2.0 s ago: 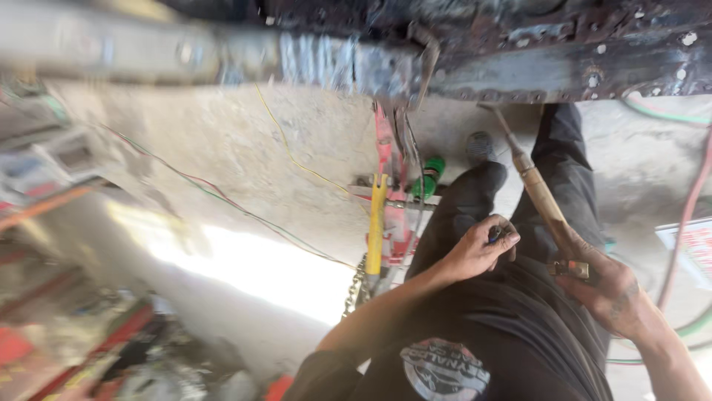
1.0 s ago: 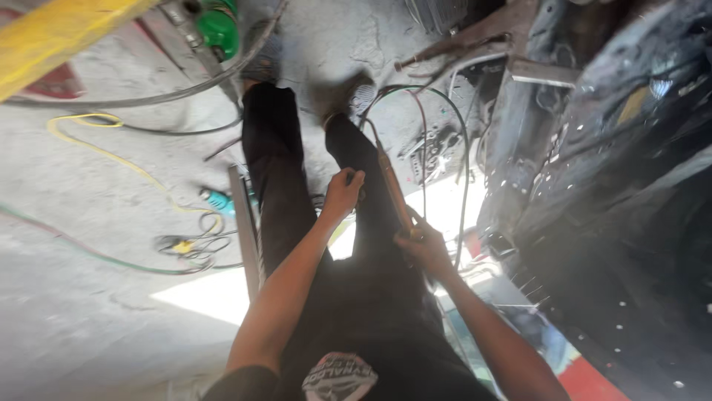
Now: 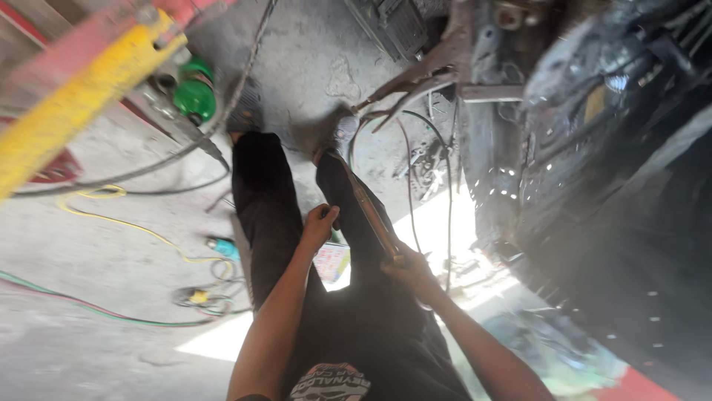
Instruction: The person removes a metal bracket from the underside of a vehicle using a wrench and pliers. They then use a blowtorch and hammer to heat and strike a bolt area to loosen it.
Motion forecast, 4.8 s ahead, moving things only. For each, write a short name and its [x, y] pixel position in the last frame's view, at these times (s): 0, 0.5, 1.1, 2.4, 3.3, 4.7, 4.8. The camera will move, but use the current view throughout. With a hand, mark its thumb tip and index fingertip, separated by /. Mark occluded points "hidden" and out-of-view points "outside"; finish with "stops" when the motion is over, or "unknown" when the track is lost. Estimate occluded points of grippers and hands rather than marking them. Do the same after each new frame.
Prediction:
brass gas torch with hoses: [373, 217] [395, 260] [444, 287] [533, 249] [547, 252] [501, 305] [503, 307]
blue lighter: [325, 214] [283, 223] [363, 246] [501, 280] [502, 276] [526, 235] [535, 245]
left hand: [339, 204]/[341, 214] [301, 226]/[292, 233] [374, 254]/[358, 254] [522, 298]/[493, 280] [515, 287]/[501, 279] [541, 231]/[542, 215] [548, 241]/[548, 227]
right hand: [385, 271]/[388, 232] [381, 325]/[396, 279] [414, 343]/[431, 303] [518, 308]/[524, 270] [537, 311]/[541, 274] [488, 371]/[499, 334] [488, 372]/[500, 335]

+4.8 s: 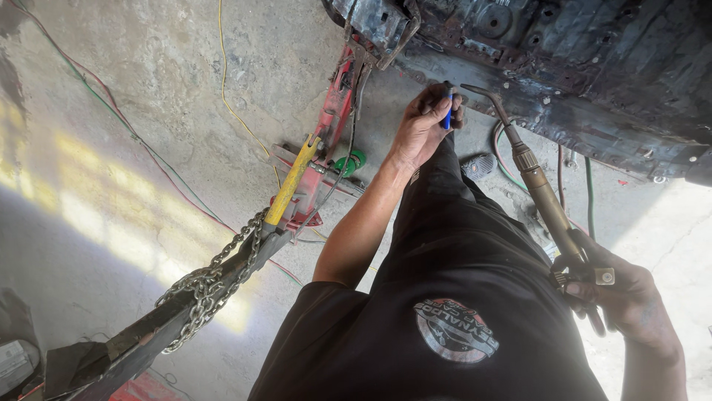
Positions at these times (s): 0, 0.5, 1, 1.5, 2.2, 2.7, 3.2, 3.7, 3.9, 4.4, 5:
brass gas torch with hoses: [542, 195] [537, 191] [544, 191] [546, 189] [540, 192] [550, 185] [490, 156] [401, 128] [362, 114] [331, 102] [334, 87]
blue lighter: [447, 110] [446, 101] [457, 101] [456, 98] [454, 93] [464, 126] [461, 167] [385, 141] [353, 128] [326, 114] [329, 99]
left hand: [444, 100]/[450, 91] [439, 77]/[459, 100] [453, 80]/[466, 106] [448, 78]/[466, 105] [448, 74]/[466, 101] [483, 132]/[482, 138] [478, 168]/[494, 175] [391, 131]/[411, 132] [356, 119]/[374, 122] [326, 104]/[348, 107] [327, 90]/[353, 94]
right hand: [573, 287]/[574, 234] [570, 281]/[572, 232] [569, 278]/[573, 228] [571, 277]/[577, 227] [574, 284]/[575, 235] [575, 279]/[577, 231] [549, 236]/[539, 194] [438, 175]/[438, 182] [393, 159]/[397, 163] [341, 143]/[350, 117] [349, 139]/[362, 109]

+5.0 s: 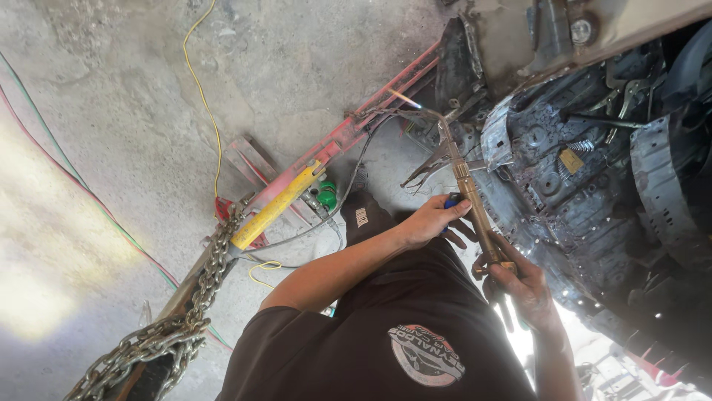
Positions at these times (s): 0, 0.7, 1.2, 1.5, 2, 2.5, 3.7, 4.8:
brass gas torch with hoses: [472, 200] [492, 190] [519, 154] [515, 135] [432, 160] [443, 172] [382, 197] [400, 224]
blue lighter: [452, 202] [470, 196] [442, 184] [395, 180] [417, 170] [431, 178] [381, 214] [405, 244]
ball-peen hammer: [610, 120] [610, 120] [610, 120] [610, 120] [610, 120] [610, 120] [610, 120] [598, 143]
left hand: [466, 201]/[477, 211] [485, 195]/[489, 204] [457, 181]/[464, 183] [408, 175]/[417, 181] [428, 160]/[446, 166] [444, 169]/[456, 178] [379, 191]/[384, 191] [401, 225]/[404, 220]
right hand: [495, 269]/[491, 234] [512, 254]/[512, 213] [520, 227]/[533, 191] [509, 206]/[529, 168] [446, 222]/[454, 185] [453, 227]/[461, 183] [553, 208]/[544, 202] [545, 155]/[546, 159]

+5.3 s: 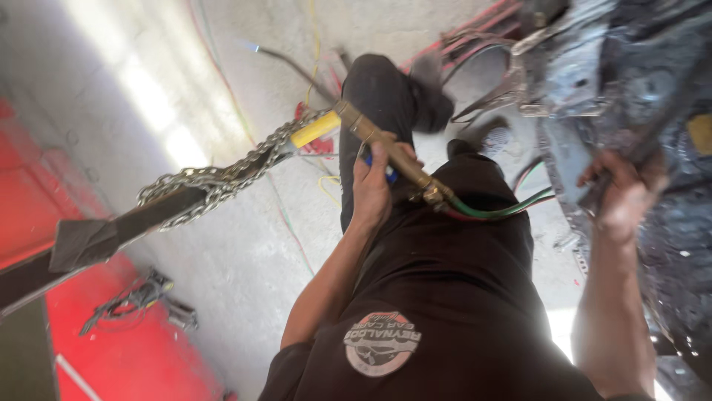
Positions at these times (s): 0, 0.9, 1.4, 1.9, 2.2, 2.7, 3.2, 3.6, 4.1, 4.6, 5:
brass gas torch with hoses: [376, 143] outside outside outside outside outside outside outside outside outside outside
blue lighter: [380, 168] outside outside outside outside outside outside outside outside outside outside
ball-peen hammer: [651, 134] [427, 49] [411, 26] outside outside outside outside outside outside outside outside
left hand: [376, 144]/[393, 139] outside outside outside outside outside outside outside outside outside outside
right hand: [605, 159]/[618, 151] [385, 113]/[401, 127] [359, 69]/[366, 86] [349, 6]/[368, 10] [288, 28]/[307, 37] outside outside outside outside outside outside

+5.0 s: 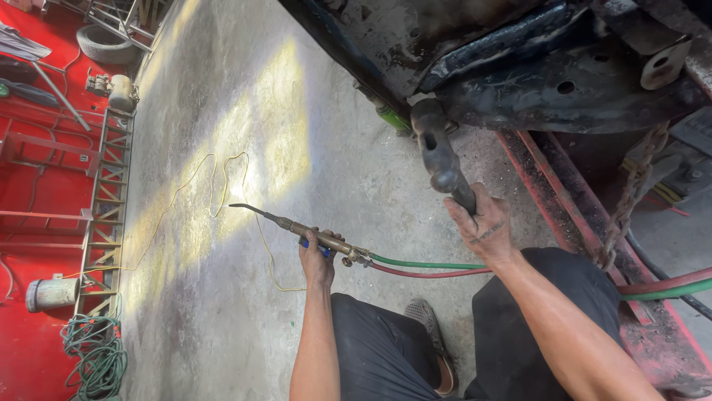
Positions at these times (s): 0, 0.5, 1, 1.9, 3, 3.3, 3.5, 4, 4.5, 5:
brass gas torch with hoses: [306, 233] [310, 229] [334, 222] [409, 166] [410, 167] [420, 163] [414, 159] [412, 163] [406, 167] [414, 165]
blue lighter: [308, 244] [313, 241] [336, 234] [411, 181] [411, 179] [420, 176] [416, 176] [413, 177] [407, 179] [415, 177]
ball-peen hammer: [444, 165] [440, 158] [422, 201] [448, 230] [537, 173] [513, 210] [494, 188] [476, 206] [491, 194] [499, 242]
left hand: [307, 232]/[316, 230] [313, 229]/[321, 227] [335, 219]/[343, 216] [413, 170]/[421, 173] [413, 167]/[421, 171] [424, 164]/[430, 168] [418, 166]/[425, 169] [416, 166]/[424, 168] [409, 168]/[417, 170] [417, 167]/[425, 168]
right hand: [445, 201]/[463, 197] [440, 197]/[456, 194] [437, 239]/[445, 210] [449, 250]/[461, 221] [534, 195]/[571, 192] [519, 202]/[525, 197] [501, 207]/[515, 193] [483, 221]/[496, 218] [493, 203]/[510, 196] [505, 259]/[515, 253]

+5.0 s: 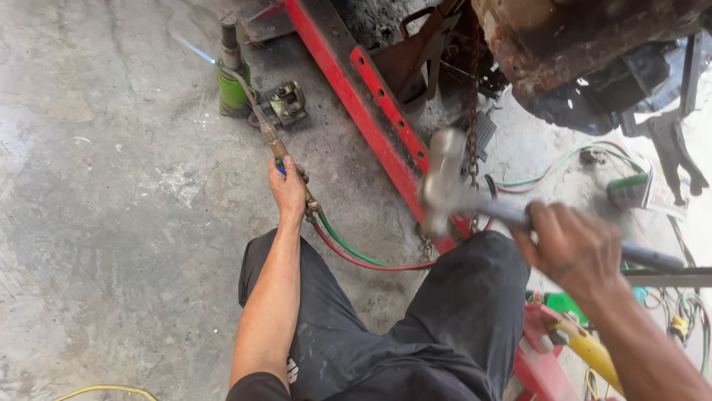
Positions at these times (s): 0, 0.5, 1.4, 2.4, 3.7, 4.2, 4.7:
brass gas torch with hoses: [279, 153] [278, 153] [271, 153] [270, 152] [262, 154] [238, 158] [190, 199]
blue lighter: [280, 168] [279, 168] [272, 169] [273, 169] [262, 169] [241, 176] [193, 220]
ball-peen hammer: [506, 214] [479, 247] [512, 235] [539, 133] [549, 185] [474, 213] [431, 200]
left hand: [288, 155]/[290, 157] [285, 153]/[289, 158] [277, 153]/[281, 156] [279, 153]/[283, 156] [270, 150]/[273, 154] [249, 158]/[253, 162] [203, 204]/[204, 203]
right hand: [516, 225]/[536, 217] [497, 251]/[517, 236] [529, 231]/[564, 232] [533, 160]/[567, 167] [560, 190]/[592, 195] [484, 227]/[507, 210] [435, 211]/[446, 200]

